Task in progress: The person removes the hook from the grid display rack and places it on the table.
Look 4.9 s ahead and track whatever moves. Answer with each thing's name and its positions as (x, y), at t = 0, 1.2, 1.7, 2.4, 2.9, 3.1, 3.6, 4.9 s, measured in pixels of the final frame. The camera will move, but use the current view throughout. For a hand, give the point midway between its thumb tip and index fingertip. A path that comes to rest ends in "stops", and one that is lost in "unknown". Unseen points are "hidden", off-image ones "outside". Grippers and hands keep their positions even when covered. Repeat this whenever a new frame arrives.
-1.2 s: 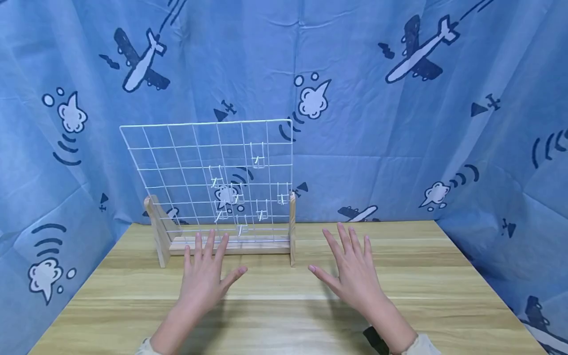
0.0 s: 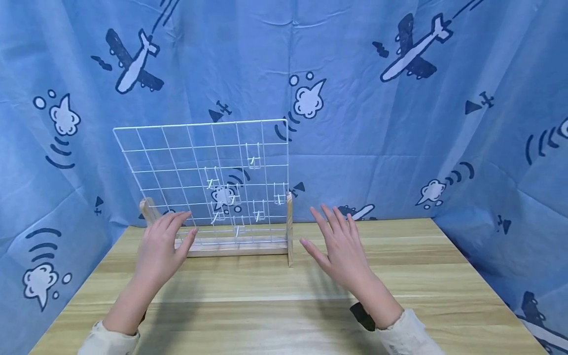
left hand: (203, 223) (146, 184) (145, 181) (153, 190) (158, 196) stops
right hand: (315, 225) (307, 202) (296, 195) (285, 201) stops

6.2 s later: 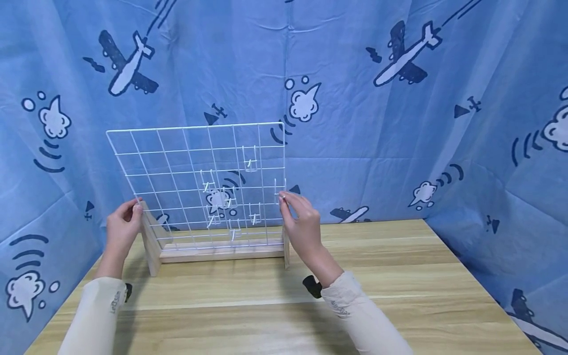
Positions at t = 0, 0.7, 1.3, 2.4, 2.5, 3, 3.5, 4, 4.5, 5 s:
white wire hook: (280, 191) (297, 197) (303, 209) (309, 248) (310, 251) (312, 264) (311, 269) (312, 272) stops
right hand: (289, 196) (307, 204) (315, 219) (323, 258) (323, 261) (323, 272) (325, 278) (324, 279) (325, 282) (327, 284)

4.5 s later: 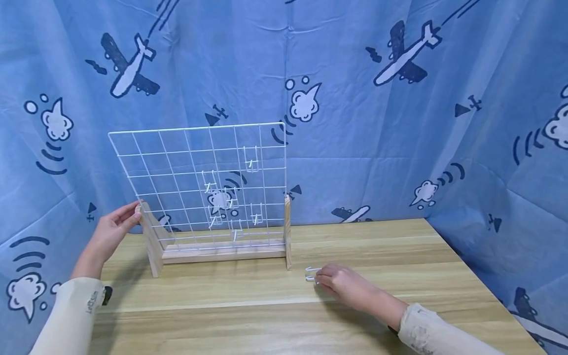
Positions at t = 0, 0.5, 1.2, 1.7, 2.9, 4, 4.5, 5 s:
white wire hook: (313, 275) (314, 276) (314, 280) (316, 281) (322, 283) stops
right hand: (327, 282) (329, 283) (328, 294) (328, 297) (306, 253) (263, 219) stops

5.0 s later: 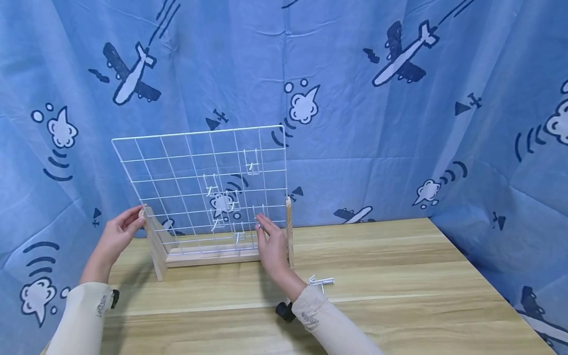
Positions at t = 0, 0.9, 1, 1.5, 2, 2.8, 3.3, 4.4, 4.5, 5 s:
white wire hook: (259, 217) (257, 211) (256, 211) (255, 213) (259, 216) (277, 227) (284, 241) (293, 269) (293, 270) (293, 279)
right hand: (266, 220) (265, 214) (265, 214) (265, 216) (270, 219) (290, 236) (298, 250) (306, 278) (306, 279) (306, 286)

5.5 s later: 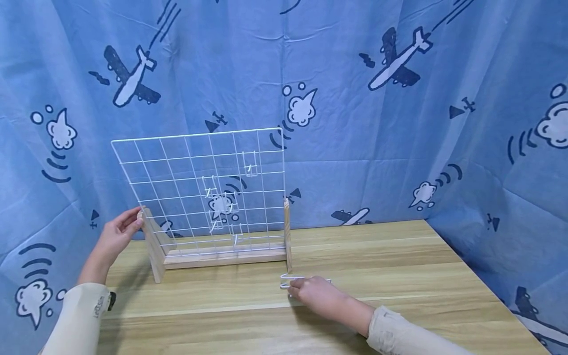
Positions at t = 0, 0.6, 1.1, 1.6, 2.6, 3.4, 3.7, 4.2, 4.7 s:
right hand: (303, 292) (300, 295) (304, 297) (302, 300) (297, 289) (293, 241) (287, 225) (280, 198) (271, 181)

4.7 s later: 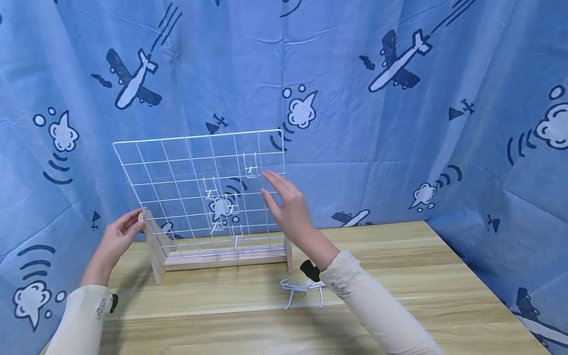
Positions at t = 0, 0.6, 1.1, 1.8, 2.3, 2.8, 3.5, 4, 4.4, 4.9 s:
white wire hook: (250, 167) (250, 167) (250, 167) (249, 165) (249, 166) (244, 168) (246, 178) (252, 192) (254, 207) (254, 226)
right hand: (272, 182) (259, 173) (257, 169) (256, 169) (256, 172) (252, 175) (258, 186) (264, 200) (266, 218) (266, 237)

